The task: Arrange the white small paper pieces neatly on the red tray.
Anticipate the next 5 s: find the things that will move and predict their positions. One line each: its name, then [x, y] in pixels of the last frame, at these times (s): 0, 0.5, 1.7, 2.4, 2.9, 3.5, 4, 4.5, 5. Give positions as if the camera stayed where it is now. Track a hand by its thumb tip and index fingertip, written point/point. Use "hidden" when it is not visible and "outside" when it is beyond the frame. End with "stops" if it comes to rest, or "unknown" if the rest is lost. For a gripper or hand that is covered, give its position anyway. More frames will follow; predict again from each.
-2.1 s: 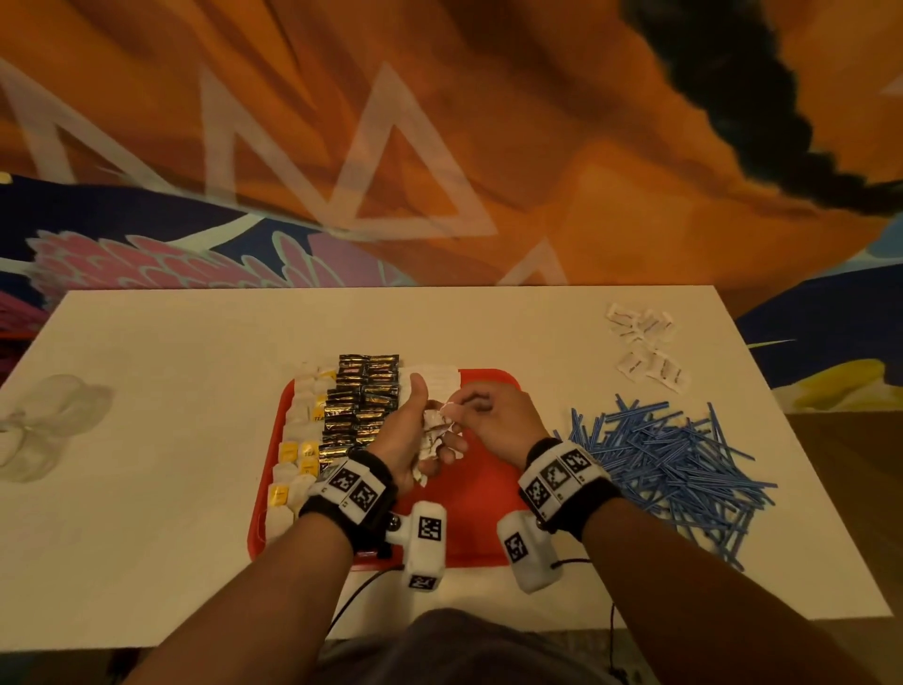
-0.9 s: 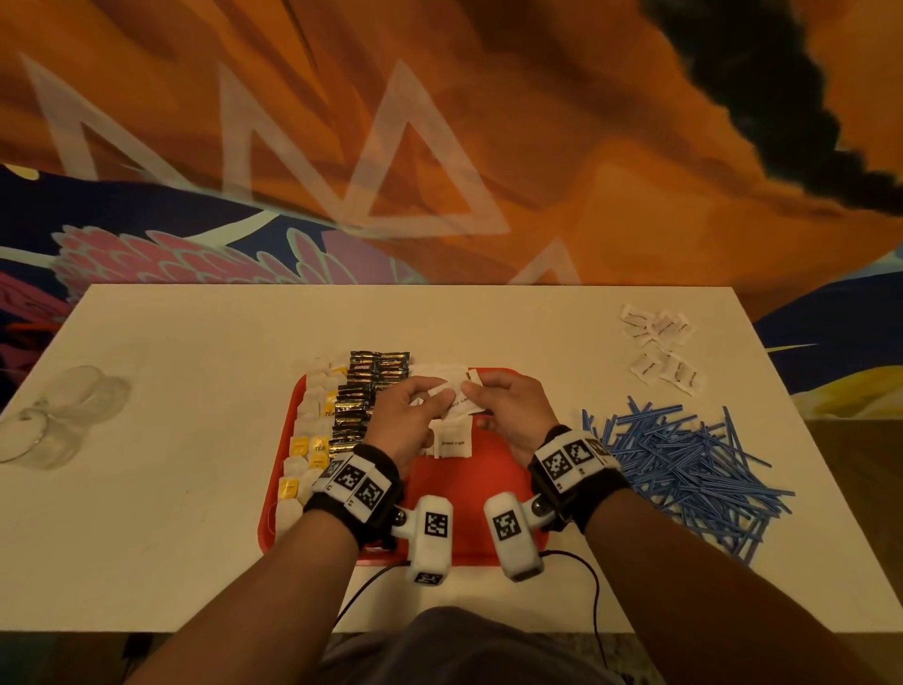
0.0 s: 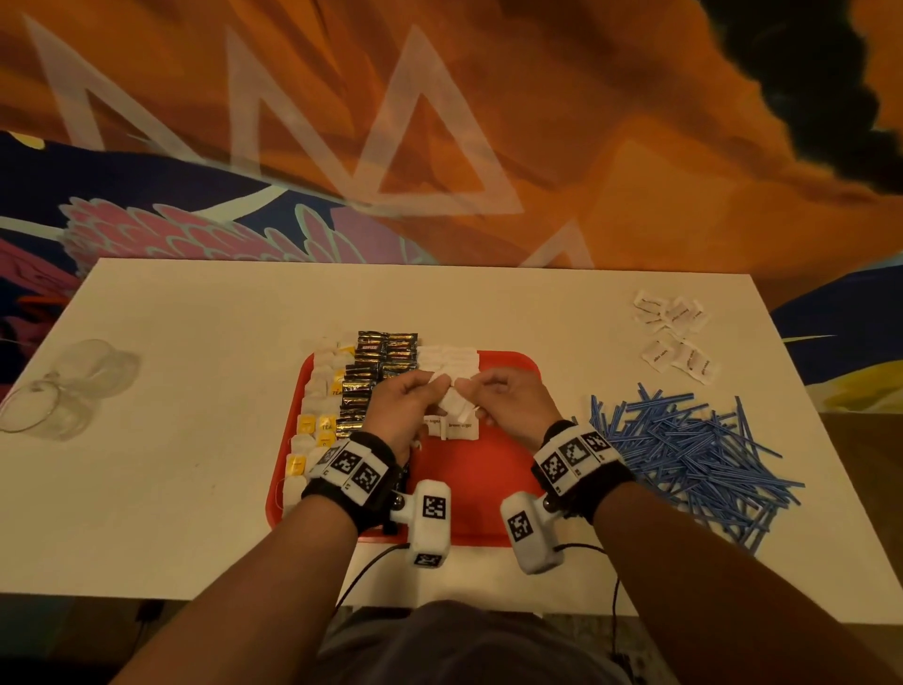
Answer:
handful of white sugar packets: hidden hidden hidden [368, 450] [437, 439] hidden hidden hidden hidden
white sugar packet: [453, 398] [439, 418] [434, 432] stops
white sugar packet: hidden hidden hidden hidden hidden [463, 386] [469, 390] [459, 392] [469, 412]
left hand: [446, 379]/[449, 385] [421, 394]/[426, 406] [331, 419]/[340, 428] [347, 383]/[389, 413] [428, 356]/[466, 395] [456, 370]/[457, 389] [460, 380]/[466, 379] [446, 371]/[448, 388] [404, 385]/[414, 392]
right hand: [459, 380]/[466, 387] [442, 422]/[449, 422] [436, 431]/[450, 431] [410, 419]/[409, 410] [437, 427]/[435, 416] [471, 391]/[479, 366] [482, 383]/[486, 366] [470, 391]/[480, 384] [476, 418]/[485, 413]

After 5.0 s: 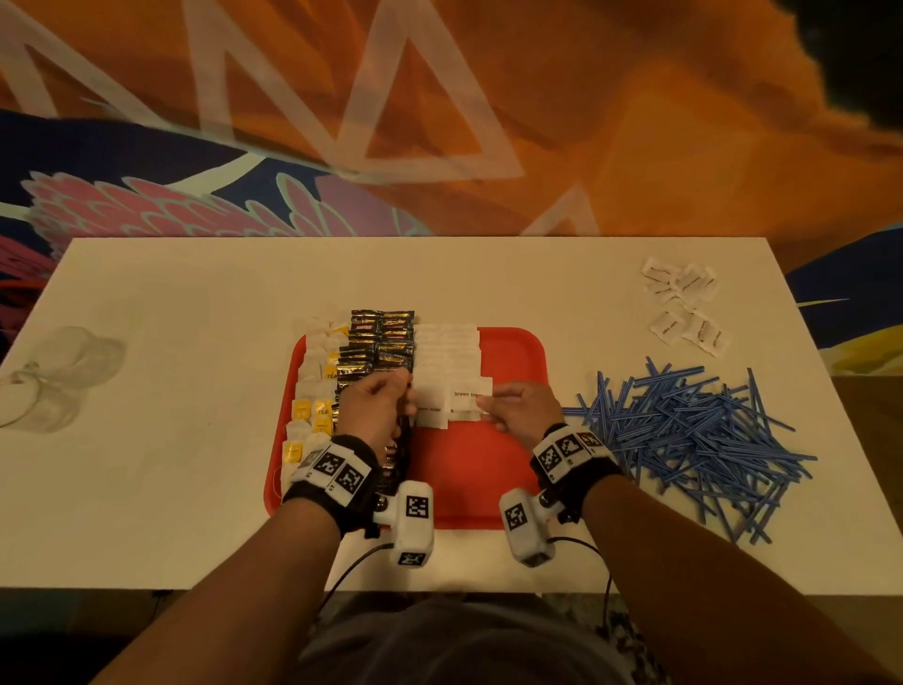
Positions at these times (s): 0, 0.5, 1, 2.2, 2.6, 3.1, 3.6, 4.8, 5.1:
white sugar packet: [470, 394] [458, 416] [455, 415] hidden [462, 416] stops
white sugar packet: hidden hidden hidden [439, 393] [466, 374] [470, 376] [458, 388] [434, 425] [429, 421]
left hand: [400, 369]/[412, 376] [357, 401]/[368, 404] [351, 405]/[360, 407] [432, 356]/[446, 350] [461, 369]/[464, 369] [463, 357]/[467, 359] [440, 361]/[444, 360] [342, 414]/[344, 425] [323, 423]/[323, 437]
right hand: [477, 401]/[486, 395] [465, 416]/[475, 413] [463, 419]/[464, 410] [431, 395]/[435, 392] [476, 363]/[474, 360] [467, 377]/[473, 372] [458, 388]/[461, 387] [447, 431]/[452, 425] [440, 420]/[452, 423]

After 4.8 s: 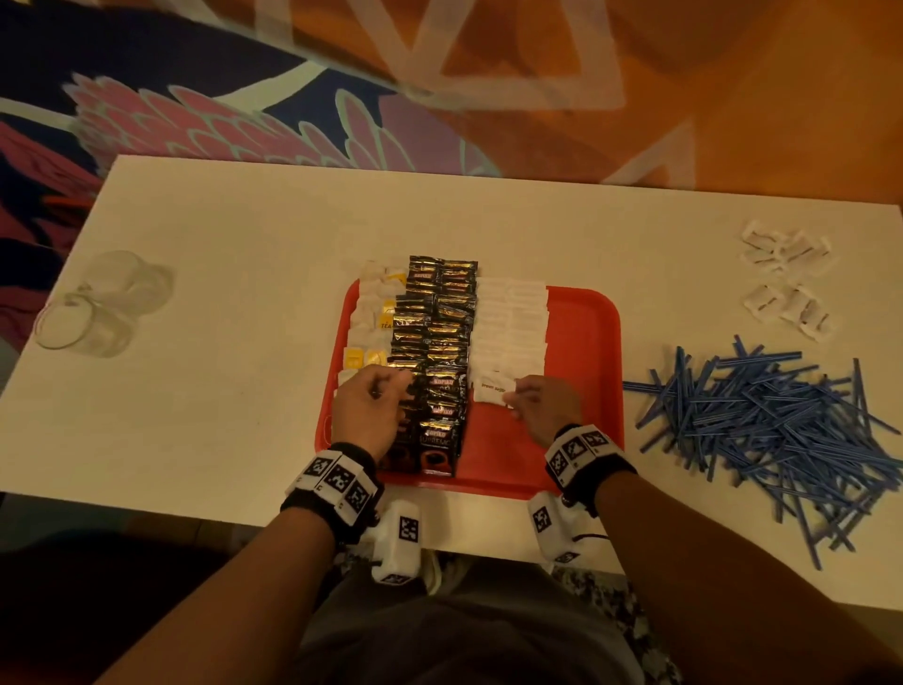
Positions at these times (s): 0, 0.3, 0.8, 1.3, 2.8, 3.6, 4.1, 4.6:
small bunch of white sugar packets: [790, 308] [790, 308] [790, 308] [790, 308] [783, 315] [680, 322] [546, 312] [486, 331]
left hand: [403, 369]/[404, 380] [383, 377]/[381, 391] [360, 384]/[363, 387] [515, 369]/[517, 370] [779, 324]/[768, 310] [677, 346]/[698, 335] [547, 283]/[556, 293] [501, 301]/[512, 286]
right hand: [507, 395]/[512, 389] [500, 383]/[512, 387] [487, 383]/[476, 367] [575, 412]/[574, 397] [803, 423]/[800, 412] [700, 321]/[689, 321] [531, 325]/[541, 299] [493, 333]/[511, 310]

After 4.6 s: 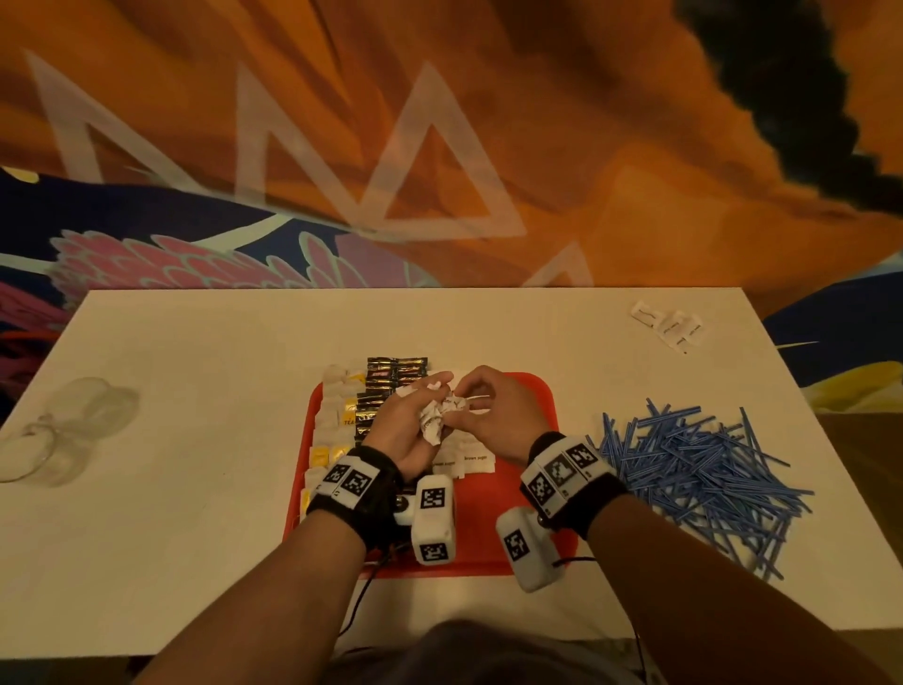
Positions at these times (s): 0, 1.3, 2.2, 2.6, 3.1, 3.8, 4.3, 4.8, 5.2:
small bunch of white sugar packets: [436, 415] [457, 429] [426, 445] [416, 479] [396, 483] [377, 491] [409, 499] [465, 483] hidden
white sugar packet: hidden [506, 405] [471, 462] [458, 492] [478, 478] [472, 467] [471, 464] [480, 469] [490, 474]
left hand: [446, 389]/[454, 376] [501, 419]/[496, 428] [455, 426]/[459, 437] [439, 454]/[441, 478] [417, 454]/[415, 480] [402, 460]/[397, 491] [401, 449]/[419, 494] [446, 408]/[491, 477] [480, 416]/[488, 441]
right hand: [443, 416]/[455, 395] [501, 426]/[510, 408] [481, 449]/[485, 447] [458, 489]/[465, 483] [486, 470]/[494, 462] [482, 464]/[486, 456] [469, 465]/[466, 448] [463, 465]/[467, 458] [492, 416]/[501, 406]

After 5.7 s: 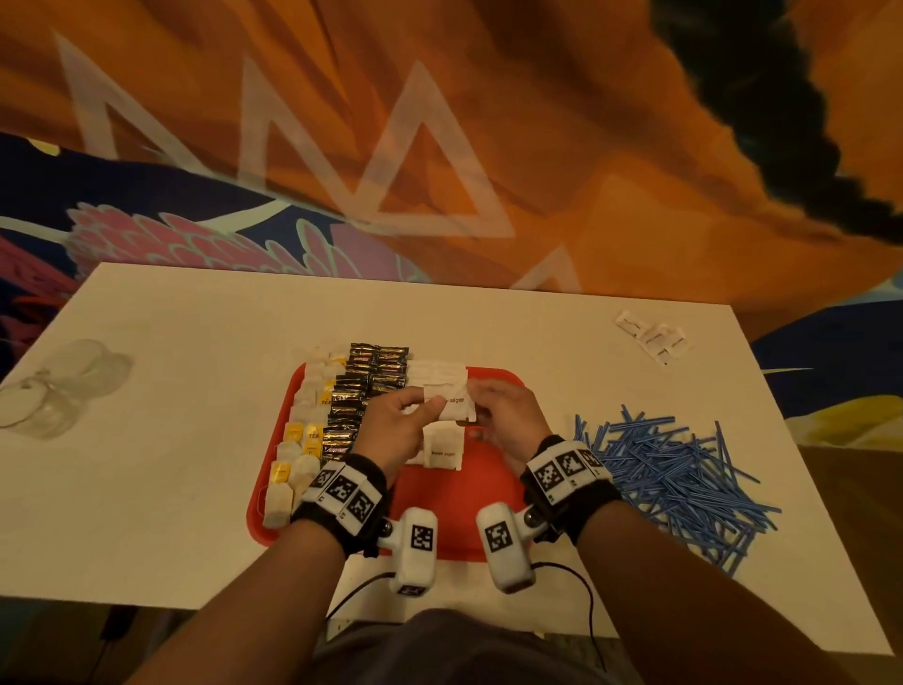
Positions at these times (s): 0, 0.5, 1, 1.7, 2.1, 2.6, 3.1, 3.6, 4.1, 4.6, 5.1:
small bunch of white sugar packets: hidden hidden hidden hidden hidden [362, 457] [421, 440] hidden hidden hidden hidden
white sugar packet: [449, 403] [436, 411] [432, 453] [414, 458] stops
white sugar packet: hidden hidden hidden hidden hidden hidden hidden [459, 392] [461, 400] [447, 411] [428, 440]
left hand: [439, 399]/[445, 400] [418, 390]/[425, 408] [377, 421]/[382, 448] [318, 443]/[323, 468] [322, 439]/[332, 460] [347, 404]/[377, 435] [410, 371]/[452, 414] [453, 393]/[449, 397] [454, 401]/[449, 399] [428, 391]/[433, 406] [410, 412]/[410, 429]
right hand: [466, 384]/[459, 394] [443, 407]/[450, 406] [440, 454]/[450, 450] [420, 456]/[435, 461] [412, 462]/[404, 454] [400, 439]/[400, 435] [434, 414]/[434, 418] [479, 382]/[475, 388] [471, 375]/[465, 394] [453, 419]/[464, 412] [434, 448]/[441, 449]

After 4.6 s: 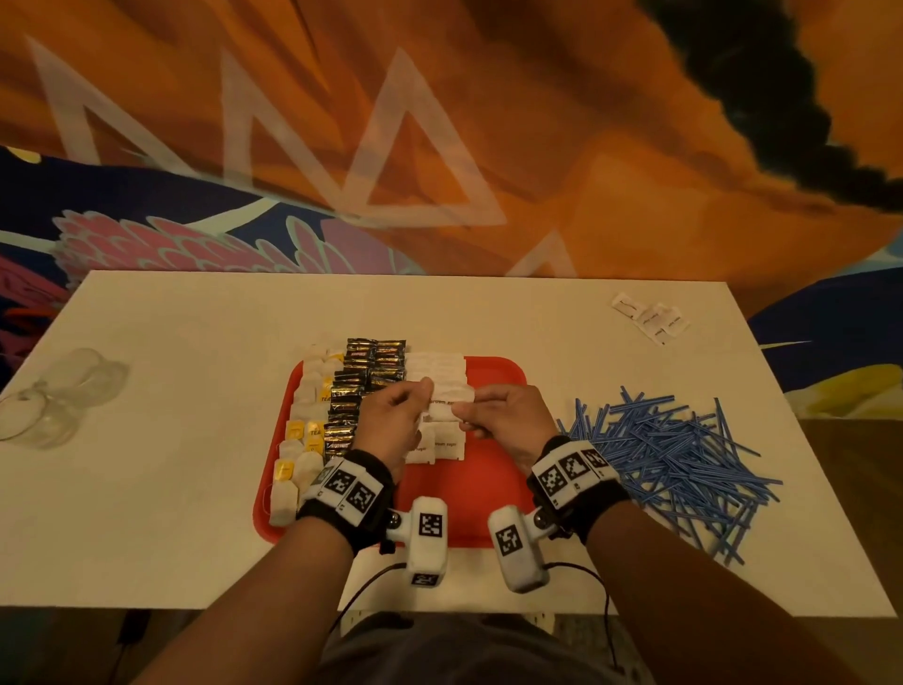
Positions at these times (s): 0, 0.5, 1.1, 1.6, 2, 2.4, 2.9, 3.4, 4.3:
small bunch of white sugar packets: hidden hidden hidden hidden [358, 480] [398, 465] hidden hidden hidden
white sugar packet: [446, 401] [429, 431] [444, 452] [439, 457] [439, 452] stops
left hand: [427, 382]/[432, 397] [409, 404]/[411, 421] [365, 444]/[369, 461] [354, 453]/[359, 471] [339, 428]/[369, 456] [376, 393]/[420, 428] [429, 402]/[432, 411] [428, 393]/[426, 395] [405, 400]/[413, 409]
right hand: [453, 408]/[463, 401] [435, 438]/[443, 439] [451, 457]/[458, 456] [441, 461]/[438, 453] [437, 457]/[434, 438] [402, 462]/[400, 451] [439, 392]/[441, 395] [445, 397]/[443, 378] [429, 412]/[435, 411]

